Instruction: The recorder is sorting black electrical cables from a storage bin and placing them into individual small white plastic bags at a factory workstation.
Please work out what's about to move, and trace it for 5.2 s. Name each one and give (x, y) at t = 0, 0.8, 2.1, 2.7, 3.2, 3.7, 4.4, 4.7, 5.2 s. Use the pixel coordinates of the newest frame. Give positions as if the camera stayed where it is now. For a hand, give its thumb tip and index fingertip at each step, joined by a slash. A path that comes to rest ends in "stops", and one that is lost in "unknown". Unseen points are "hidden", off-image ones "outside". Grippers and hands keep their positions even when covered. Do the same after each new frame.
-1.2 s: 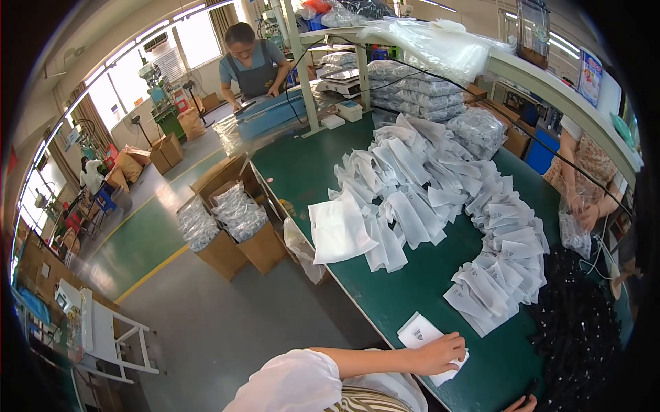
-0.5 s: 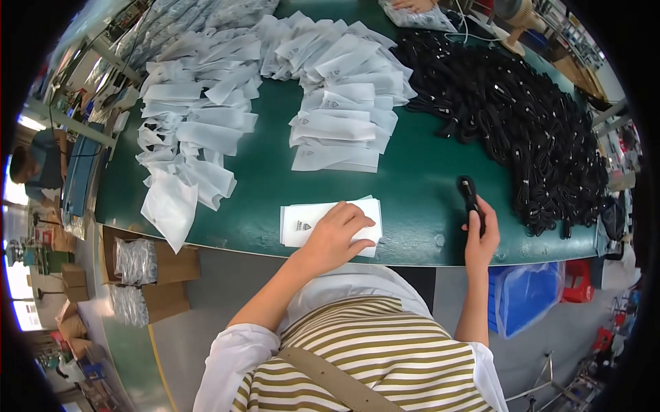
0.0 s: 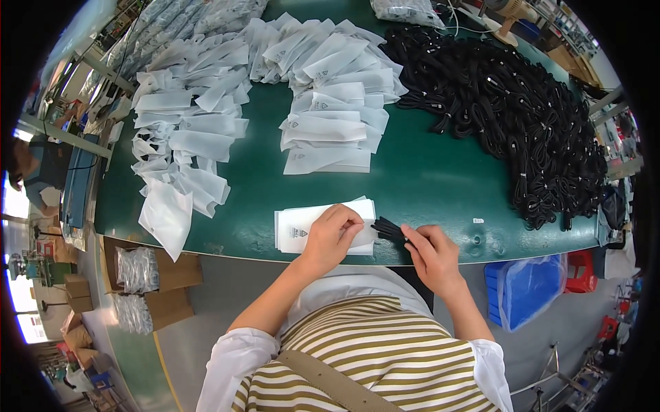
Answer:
coiled black cable: (393, 233) (371, 193) hidden hidden hidden hidden hidden hidden hidden
small white plastic bag: (323, 229) (360, 200) (331, 104) (331, 104) hidden hidden hidden hidden hidden
coiled black cable: hidden hidden (396, 242) (372, 220) hidden hidden hidden hidden hidden
small white plastic bag: hidden (333, 232) (324, 226) (343, 217) (319, 155) (261, 87) stops
coiled black cable: hidden hidden (400, 124) (400, 124) (400, 124) (413, 134) (424, 169) (413, 201) (383, 238)
pile of filled white bags: (337, 109) (337, 109) (337, 109) (337, 109) (337, 109) (340, 93) (327, 79) stops
left hand: (359, 228)/(357, 223) (353, 185)/(354, 183) (363, 233)/(362, 229) (357, 206)/(350, 205) (312, 113)/(315, 119) (347, 165)/(354, 119) (345, 206)/(346, 188) (363, 236)/(363, 230) (358, 227)/(357, 225)
right hand: (411, 242)/(407, 225) (404, 217)/(404, 196) (411, 252)/(410, 236) (383, 229)/(381, 212) (394, 157)/(392, 138) (417, 149)/(425, 134) (427, 179)/(430, 160) (417, 212)/(419, 186) (398, 247)/(384, 231)

